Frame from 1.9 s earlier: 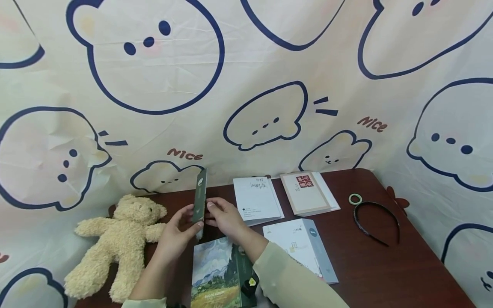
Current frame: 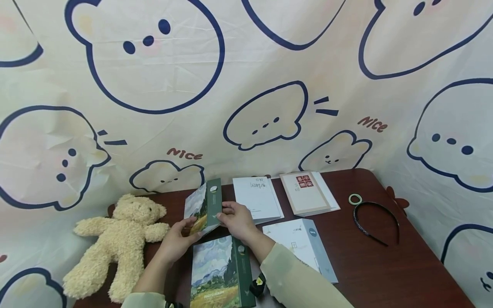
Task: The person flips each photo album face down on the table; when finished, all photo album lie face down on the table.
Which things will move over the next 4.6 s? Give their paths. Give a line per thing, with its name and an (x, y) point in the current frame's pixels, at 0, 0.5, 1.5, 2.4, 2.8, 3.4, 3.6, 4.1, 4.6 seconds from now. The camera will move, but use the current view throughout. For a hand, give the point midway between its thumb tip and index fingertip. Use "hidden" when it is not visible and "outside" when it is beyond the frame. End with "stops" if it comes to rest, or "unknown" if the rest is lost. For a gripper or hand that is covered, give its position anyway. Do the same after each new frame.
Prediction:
left hand: (195, 225) (190, 224) (188, 225) (196, 223) (209, 218) (225, 214) (228, 214) (232, 213) (235, 212)
right hand: (214, 210) (214, 214) (214, 218) (223, 210) (232, 205) (246, 202) (251, 201) (258, 202) (261, 202)

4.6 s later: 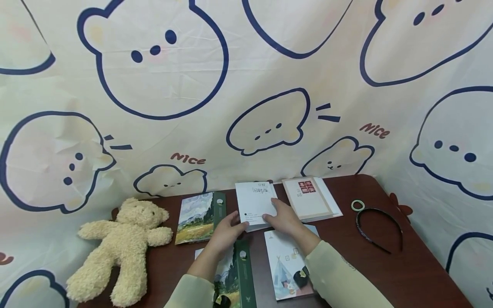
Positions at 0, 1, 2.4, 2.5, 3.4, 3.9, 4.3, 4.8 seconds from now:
white photo album with small black text: (257, 204) (252, 205) (241, 202) (240, 201) (234, 199) (232, 199) (234, 198) (241, 198)
left hand: (237, 216) (235, 217) (224, 210) (225, 209) (225, 207) (227, 207) (228, 207) (234, 208)
right hand: (263, 207) (257, 210) (244, 212) (244, 212) (236, 214) (234, 210) (237, 205) (244, 199)

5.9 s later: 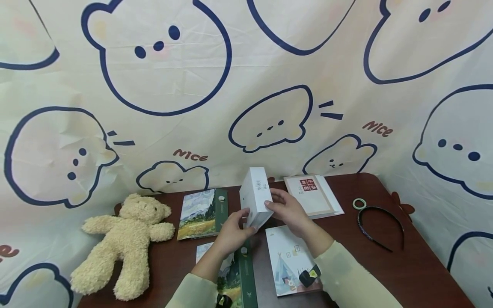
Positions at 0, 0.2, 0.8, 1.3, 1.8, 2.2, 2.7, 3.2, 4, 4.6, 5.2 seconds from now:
left hand: (249, 219) (251, 220) (253, 221) (251, 220) (244, 220) (244, 220) (244, 220) (248, 218) (264, 215) (279, 217) (289, 218)
right hand: (262, 196) (265, 197) (271, 201) (272, 204) (269, 207) (270, 209) (270, 209) (274, 207) (295, 202) (312, 205) (323, 207)

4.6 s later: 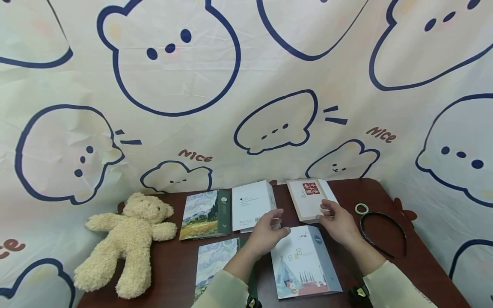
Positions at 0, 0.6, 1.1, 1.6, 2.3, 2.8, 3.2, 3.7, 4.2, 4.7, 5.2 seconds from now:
beige photo album with red square seal: (313, 200) (313, 200) (313, 200) (312, 201) (311, 200) (308, 201) (305, 201) (302, 201) (297, 197) (292, 195) (287, 192)
left hand: (282, 219) (292, 221) (294, 218) (297, 217) (297, 216) (294, 217) (293, 217) (290, 214) (286, 210) (283, 207) (282, 205)
right hand: (315, 208) (325, 210) (325, 210) (322, 212) (320, 214) (317, 215) (314, 215) (311, 215) (305, 213) (300, 211) (294, 209)

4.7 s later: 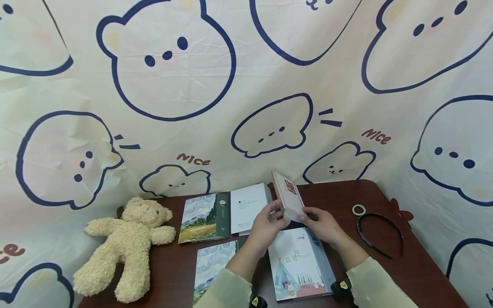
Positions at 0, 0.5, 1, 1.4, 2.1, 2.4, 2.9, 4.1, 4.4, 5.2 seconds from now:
beige photo album with red square seal: (289, 197) (284, 194) (279, 192) (279, 191) (284, 190) (288, 190) (292, 192) (301, 197) (301, 198) (300, 203)
left hand: (280, 209) (279, 206) (279, 203) (279, 203) (282, 204) (286, 206) (291, 214) (296, 223) stops
right hand: (297, 213) (291, 211) (285, 210) (281, 207) (287, 198) (292, 195) (300, 194) (319, 200) (321, 203) (323, 212)

